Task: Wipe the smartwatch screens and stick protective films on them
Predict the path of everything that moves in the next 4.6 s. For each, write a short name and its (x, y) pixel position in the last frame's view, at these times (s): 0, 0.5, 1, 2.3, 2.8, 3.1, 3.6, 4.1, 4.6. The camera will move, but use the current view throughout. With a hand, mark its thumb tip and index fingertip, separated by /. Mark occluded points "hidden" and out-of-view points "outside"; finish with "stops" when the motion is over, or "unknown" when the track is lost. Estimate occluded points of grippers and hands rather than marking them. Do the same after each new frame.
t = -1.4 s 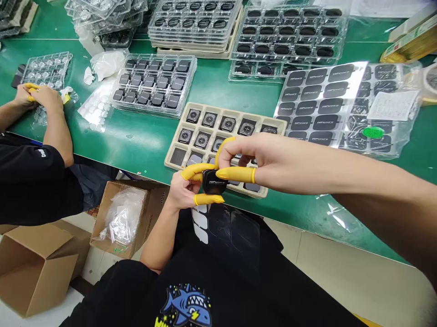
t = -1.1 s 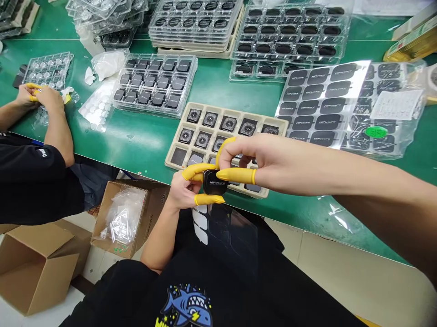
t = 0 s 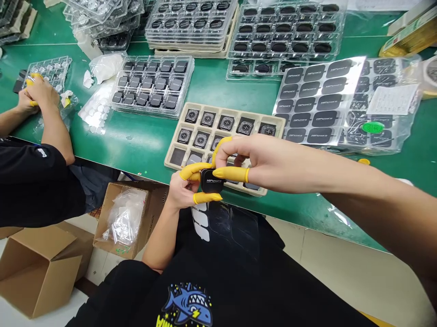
black square smartwatch: (211, 181) (211, 181) (211, 180) (209, 178) (210, 178) (208, 180) (204, 181) (199, 175) (179, 160)
black protective film with logo: (212, 181) (212, 181) (212, 180) (210, 178) (210, 180) (208, 180) (204, 181) (199, 175) (179, 160)
left hand: (217, 208)/(210, 167) (217, 207)/(210, 167) (217, 206)/(210, 167) (214, 202)/(207, 168) (215, 199)/(208, 168) (215, 197)/(208, 168) (210, 203)/(203, 174) (205, 195)/(195, 169) (137, 193)/(128, 182)
right hand: (211, 182)/(222, 176) (213, 180)/(221, 175) (213, 177)/(221, 175) (205, 192)/(209, 175) (195, 177)/(211, 182) (198, 163)/(211, 181) (189, 173)/(205, 183) (192, 168)/(197, 172) (179, 156)/(176, 155)

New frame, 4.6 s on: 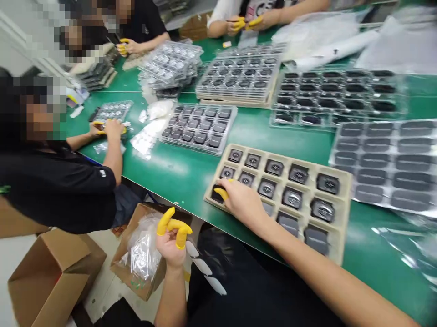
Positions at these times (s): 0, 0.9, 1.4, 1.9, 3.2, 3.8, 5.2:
black square smartwatch: (322, 210) (322, 210) (322, 210) (322, 210) (322, 210) (322, 206) (289, 217)
black protective film with logo: hidden hidden hidden (256, 281) (309, 209) hidden hidden
small clear backing sheet of films: (215, 259) (238, 247) (197, 269) (231, 296) (273, 213) hidden (293, 240)
left hand: (185, 224)/(174, 210) (229, 259)/(209, 217) (154, 275)/(161, 266) (190, 284)/(199, 277) (268, 208)/(253, 202) unknown
right hand: (221, 190)/(216, 189) (268, 239)/(257, 236) outside/(262, 322) (245, 309)/(226, 242) (299, 203)/(295, 211) (321, 208)/(321, 203) (306, 216)/(298, 211)

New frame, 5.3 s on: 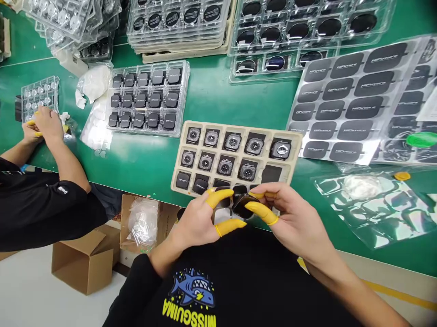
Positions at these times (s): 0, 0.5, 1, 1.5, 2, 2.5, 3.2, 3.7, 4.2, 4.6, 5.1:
black square smartwatch: (243, 205) (237, 207) (236, 196) (227, 204) (239, 198) (252, 191) (229, 194) (228, 190) (233, 183) (237, 175) (233, 176)
black protective film with logo: hidden hidden hidden (268, 195) (278, 190) (291, 182) hidden hidden hidden (280, 161) hidden
small clear backing sheet of films: (229, 211) (227, 201) (229, 198) (247, 198) (258, 192) (269, 187) (247, 184) (245, 195) (245, 179) (257, 166) (251, 181)
white wiping cloth: outside outside outside outside outside outside (235, 199) (234, 190) (247, 190) (250, 186) (271, 164)
left hand: (244, 225)/(239, 195) (242, 228)/(244, 191) (242, 212)/(241, 185) (234, 215)/(232, 190) (245, 209)/(243, 186) (263, 209)/(256, 180) (249, 211)/(246, 181) (243, 205)/(239, 177) (240, 201)/(235, 172) (251, 197)/(244, 161) (247, 195)/(236, 162)
right hand: (249, 203)/(246, 198) (246, 200)/(242, 200) (247, 196)/(244, 200) (415, 202)/(419, 210) (408, 180)/(422, 177) outside (257, 205)/(230, 201) (251, 196)/(232, 191) (268, 194)/(247, 190) (264, 192)/(246, 189) (290, 168)/(265, 166)

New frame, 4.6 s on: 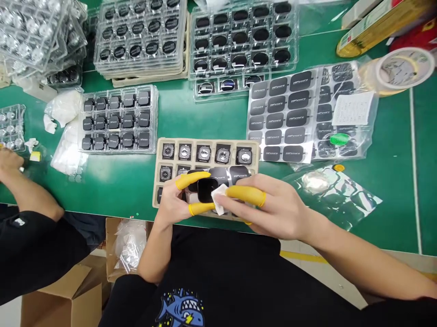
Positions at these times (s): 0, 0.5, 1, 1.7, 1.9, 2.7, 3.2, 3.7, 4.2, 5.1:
black square smartwatch: (207, 190) (205, 191) (205, 190) (207, 191) (205, 193) (206, 196) (184, 184) (189, 180) (183, 181) (189, 202)
black protective film with logo: (238, 174) hidden hidden hidden hidden hidden (220, 157) (218, 155) (217, 153) (229, 180)
small clear backing sheet of films: (222, 180) (220, 193) (220, 196) (218, 178) (219, 192) (221, 183) (204, 176) (206, 173) (200, 173) (208, 191)
white wiping cloth: (219, 198) (233, 177) (216, 185) (212, 208) (230, 184) (212, 206) (240, 184) (226, 162) (218, 190) (317, 179)
left hand: (221, 209)/(211, 176) (219, 207)/(206, 177) (219, 208)/(206, 177) (217, 207)/(208, 179) (217, 211)/(206, 180) (219, 215)/(210, 181) (204, 202)/(182, 168) (212, 204)/(188, 161) (204, 200)/(183, 163) (207, 223)/(192, 185)
right hand: (230, 203)/(214, 203) (246, 179)/(226, 180) (228, 189)/(213, 186) (226, 203)/(212, 203) (249, 184)/(228, 186) (229, 207)/(214, 204) (264, 180)/(234, 180) (248, 160)/(225, 156) (243, 183)/(219, 188) (338, 175)/(322, 171)

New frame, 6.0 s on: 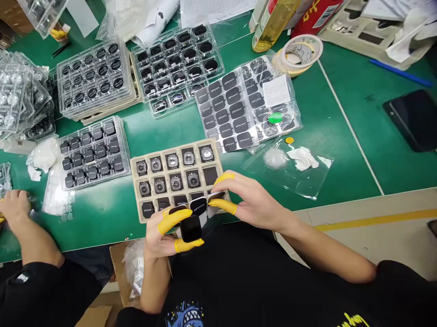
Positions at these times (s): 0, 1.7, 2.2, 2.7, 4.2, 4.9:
black square smartwatch: (190, 228) (180, 215) (191, 203) stops
black protective film with logo: (216, 197) (210, 200) (189, 210) hidden (188, 202) (190, 203)
small clear backing sheet of films: (200, 211) (199, 211) (200, 190) (205, 209) (203, 207) (205, 214)
left hand: (205, 239)/(190, 211) (192, 226)/(181, 201) (205, 220)/(191, 189) (207, 222)/(193, 189) (204, 219)/(190, 187) (206, 223)/(191, 190)
right hand: (212, 201)/(212, 195) (231, 216)/(230, 226) (195, 204)/(208, 198) unknown

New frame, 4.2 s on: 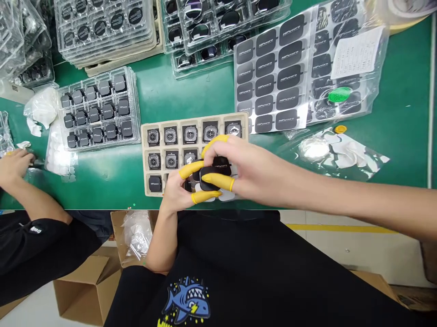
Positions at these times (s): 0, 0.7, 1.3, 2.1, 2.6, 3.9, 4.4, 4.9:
black square smartwatch: (210, 179) (212, 182) (212, 179) (234, 156) hidden (228, 160) stops
black square smartwatch: (211, 156) (211, 156) (211, 156) (211, 156) (210, 156) (194, 191) (200, 201) (199, 198)
black protective film with logo: (211, 179) (212, 182) (212, 179) (234, 156) hidden (228, 160) stops
small clear backing sheet of films: (222, 188) (223, 196) (224, 196) (166, 175) (169, 173) (190, 177) (196, 174) (195, 174)
left hand: (220, 201)/(209, 164) (222, 205)/(210, 168) (221, 193)/(211, 164) (157, 185)/(144, 176) (160, 183)/(159, 178) (195, 194)/(193, 179) (209, 214)/(197, 177) (208, 204)/(197, 178)
right hand: (206, 177)/(209, 172) (211, 174)/(220, 180) (206, 176)/(214, 179) (232, 148)/(235, 141) (210, 163)/(210, 159) (195, 198)/(196, 184) (196, 193)/(200, 191) (202, 187)/(198, 190)

